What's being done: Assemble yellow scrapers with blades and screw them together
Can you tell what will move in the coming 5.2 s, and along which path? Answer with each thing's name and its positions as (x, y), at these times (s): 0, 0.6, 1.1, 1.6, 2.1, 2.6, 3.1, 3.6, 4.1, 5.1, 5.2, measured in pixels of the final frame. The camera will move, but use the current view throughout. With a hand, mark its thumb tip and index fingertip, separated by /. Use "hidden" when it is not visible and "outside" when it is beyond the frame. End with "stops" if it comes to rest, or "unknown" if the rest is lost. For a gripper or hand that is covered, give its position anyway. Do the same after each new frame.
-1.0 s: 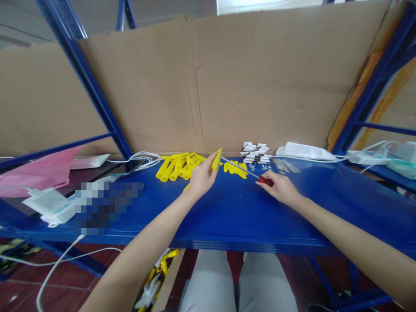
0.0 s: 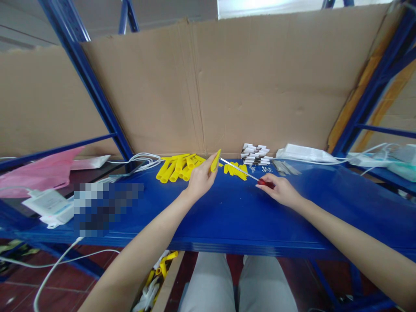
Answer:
yellow scraper with blade: (209, 169) (209, 175) (212, 176) (218, 178) (219, 179) (222, 181) (222, 182) stops
red-handled screwdriver: (254, 178) (255, 182) (255, 184) (257, 184) (258, 184) (262, 186) stops
left hand: (216, 165)/(218, 153) (220, 170)/(220, 167) (219, 174)/(219, 168) (221, 179)/(223, 168) (221, 181)/(226, 171) (222, 182)/(227, 172) (220, 184)/(226, 174) (221, 184)/(227, 173) stops
right hand: (257, 184)/(260, 185) (259, 186)/(262, 186) (260, 187)/(260, 187) (262, 186)/(258, 184) (262, 186)/(258, 183) (266, 173)/(263, 172) (259, 170)/(252, 173) (258, 172)/(252, 177) (256, 173)/(255, 176) (233, 181)/(232, 185) (234, 182)/(232, 185)

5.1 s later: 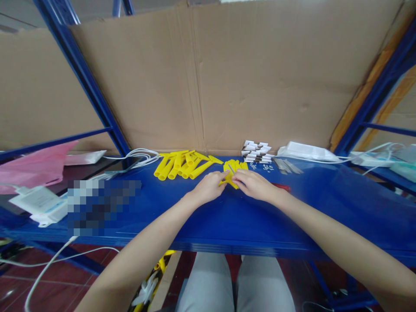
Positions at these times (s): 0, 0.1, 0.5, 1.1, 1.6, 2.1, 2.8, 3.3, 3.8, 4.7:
yellow scraper with blade: (224, 181) (224, 182) (224, 181) (223, 178) (226, 176) (211, 182) (213, 190) (213, 190) (215, 192) (221, 194)
left hand: (224, 183)/(230, 173) (224, 182)/(230, 173) (224, 182)/(230, 172) (224, 181)/(229, 170) (223, 180)/(234, 172) (222, 175)/(231, 164) (226, 174)/(224, 163) (226, 175)/(226, 165) (230, 180)/(230, 169) (234, 178)/(237, 168)
right hand: (234, 180)/(232, 183) (235, 181)/(232, 184) (240, 183)/(232, 183) (236, 184)/(230, 179) (237, 180)/(231, 176) (265, 164)/(262, 167) (268, 170)/(266, 175) (271, 172)/(269, 177) (272, 174)/(267, 178) (239, 165)/(240, 169)

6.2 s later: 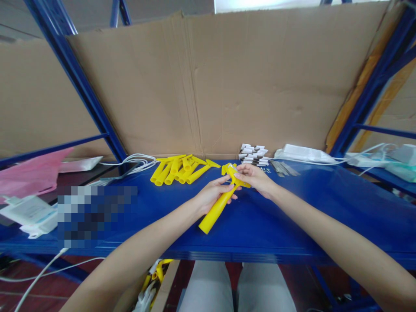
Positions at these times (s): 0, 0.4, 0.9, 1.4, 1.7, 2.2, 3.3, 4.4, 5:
yellow scraper with blade: (222, 201) (223, 200) (211, 188) (207, 185) (208, 185) (208, 187) (209, 189) (206, 190) (204, 188)
red-handled screwdriver: (260, 188) (260, 188) (255, 187) (260, 176) (260, 171) (258, 174) (258, 173) (258, 175) (258, 178)
left hand: (235, 186)/(237, 175) (234, 184)/(235, 174) (219, 173)/(215, 163) (214, 172)/(210, 161) (214, 172)/(208, 161) (217, 173)/(210, 162) (218, 173)/(213, 162) (219, 173)/(214, 160) (216, 173)/(216, 159)
right hand: (232, 175)/(235, 171) (237, 168)/(237, 167) (259, 196)/(265, 192) (272, 181)/(275, 183) (273, 177)/(274, 177) (270, 180)/(270, 180) (270, 180)/(271, 180) (268, 179)/(267, 181) (264, 186)/(270, 182)

